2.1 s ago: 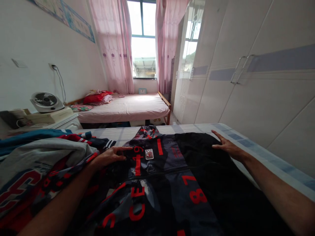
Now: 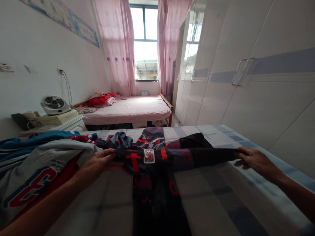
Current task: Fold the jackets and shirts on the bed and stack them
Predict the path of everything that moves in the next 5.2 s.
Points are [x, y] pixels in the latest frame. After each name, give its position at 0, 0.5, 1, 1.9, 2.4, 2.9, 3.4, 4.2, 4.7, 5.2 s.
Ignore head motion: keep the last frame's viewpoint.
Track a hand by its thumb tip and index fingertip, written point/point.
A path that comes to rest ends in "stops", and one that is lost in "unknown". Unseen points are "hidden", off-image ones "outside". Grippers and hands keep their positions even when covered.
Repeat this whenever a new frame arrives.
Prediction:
black and red camouflage hooded jacket: [165, 159] [163, 145] [161, 88] [169, 163] [165, 160] [166, 161] [167, 161] [167, 162] stops
left hand: [121, 154]/[121, 153] [126, 123]/[125, 126] unknown
right hand: [232, 154]/[227, 150] [227, 142]/[226, 138] [234, 96]/[235, 93] [247, 171]/[238, 165] [229, 168]/[226, 163] [230, 164]/[228, 159] [217, 156]/[215, 151] [220, 156]/[218, 157] [222, 158]/[223, 159] [198, 167]/[194, 156]

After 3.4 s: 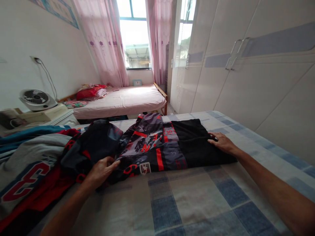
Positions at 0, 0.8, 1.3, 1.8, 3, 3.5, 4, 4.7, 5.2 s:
left hand: [121, 160]/[116, 166] [121, 160]/[122, 165] [121, 171]/[123, 171] [148, 160]/[150, 150] [147, 163]/[147, 151] [142, 161]/[144, 155] [127, 153]/[130, 151] [124, 166]/[127, 168] [152, 160]/[153, 149]
right hand: [209, 139]/[207, 135] [212, 138]/[210, 140] [213, 140]/[214, 141] [191, 150]/[188, 140] [150, 114]/[149, 114] [193, 138]/[190, 137] [207, 141]/[202, 139] [218, 160]/[208, 156] [179, 154]/[177, 144]

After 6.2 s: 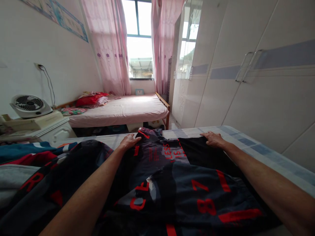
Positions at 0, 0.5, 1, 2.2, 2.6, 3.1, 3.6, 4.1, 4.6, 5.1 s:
black and red camouflage hooded jacket: [165, 180] [167, 184] [167, 191] [162, 197] [164, 200] [165, 193] [161, 191] [164, 192] [163, 204] [168, 204]
left hand: [142, 138]/[138, 139] [136, 142]/[139, 138] [126, 175]/[133, 174] [129, 172]/[135, 169] [137, 176]/[141, 170] [141, 164]/[143, 164] [128, 157]/[129, 157] [142, 171]/[146, 160] [64, 191]/[61, 169] [103, 209]/[115, 188]
right hand: [209, 142]/[200, 135] [220, 142]/[217, 140] [235, 160]/[225, 158] [184, 155]/[183, 146] [240, 186]/[224, 188] [243, 180]/[239, 166] [217, 158]/[213, 151] [202, 173]/[197, 159] [186, 178]/[181, 160] [174, 191]/[170, 172]

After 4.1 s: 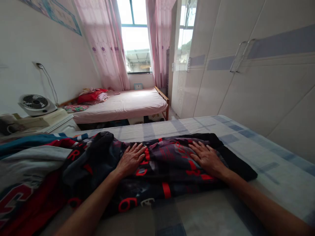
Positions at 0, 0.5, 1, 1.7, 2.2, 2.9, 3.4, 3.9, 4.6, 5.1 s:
black and red camouflage hooded jacket: [162, 167] [160, 172] [164, 172] [173, 173] [174, 169] [173, 170] [172, 169] [201, 157] [208, 161] [203, 163]
left hand: [144, 152]/[147, 145] [89, 161]/[84, 148] [119, 169]/[125, 158] [112, 178]/[114, 166] [110, 167]/[112, 176] [119, 167]/[120, 169] [129, 160]/[126, 163] unknown
right hand: [193, 152]/[190, 142] [179, 155]/[175, 143] [170, 166]/[167, 153] [151, 155]/[150, 144] [150, 176]/[146, 160] [163, 156]/[163, 144] [171, 156]/[170, 145] [246, 158]/[236, 152] [268, 165]/[260, 166] [241, 152]/[242, 149]

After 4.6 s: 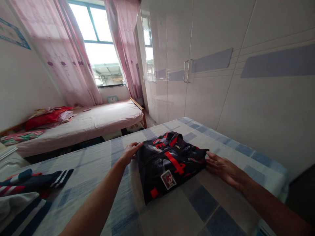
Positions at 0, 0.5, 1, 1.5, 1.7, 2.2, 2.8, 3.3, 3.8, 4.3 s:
black and red camouflage hooded jacket: [167, 163] [162, 166] [131, 196] [133, 195] [132, 197] [137, 192] [136, 196] [130, 191] [130, 189] [138, 192]
left hand: [145, 143]/[142, 145] [133, 149]/[130, 151] outside/[67, 233] [117, 226]/[122, 195] [112, 190]/[120, 182] [144, 146]/[143, 151] [129, 147]/[133, 143] [111, 159]/[113, 163] [103, 161]/[106, 158] [114, 163]/[116, 157]
right hand: [208, 153]/[205, 155] [191, 147]/[191, 145] [162, 142]/[160, 145] [152, 145]/[153, 147] [158, 140]/[159, 145] [151, 147]/[152, 146] [149, 155]/[146, 151] [128, 150]/[122, 148] [128, 145]/[122, 144] [144, 150]/[143, 147]

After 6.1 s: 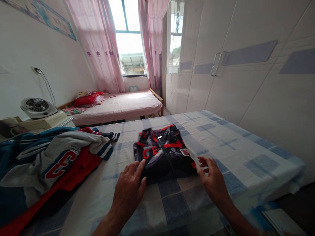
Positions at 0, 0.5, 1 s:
black and red camouflage hooded jacket: [163, 153] [164, 151] [168, 142]
left hand: [143, 179]/[146, 162] [155, 170]/[166, 160] [143, 150]/[145, 141]
right hand: [198, 167]/[198, 160] [174, 174]/[172, 172] [176, 145]/[176, 142]

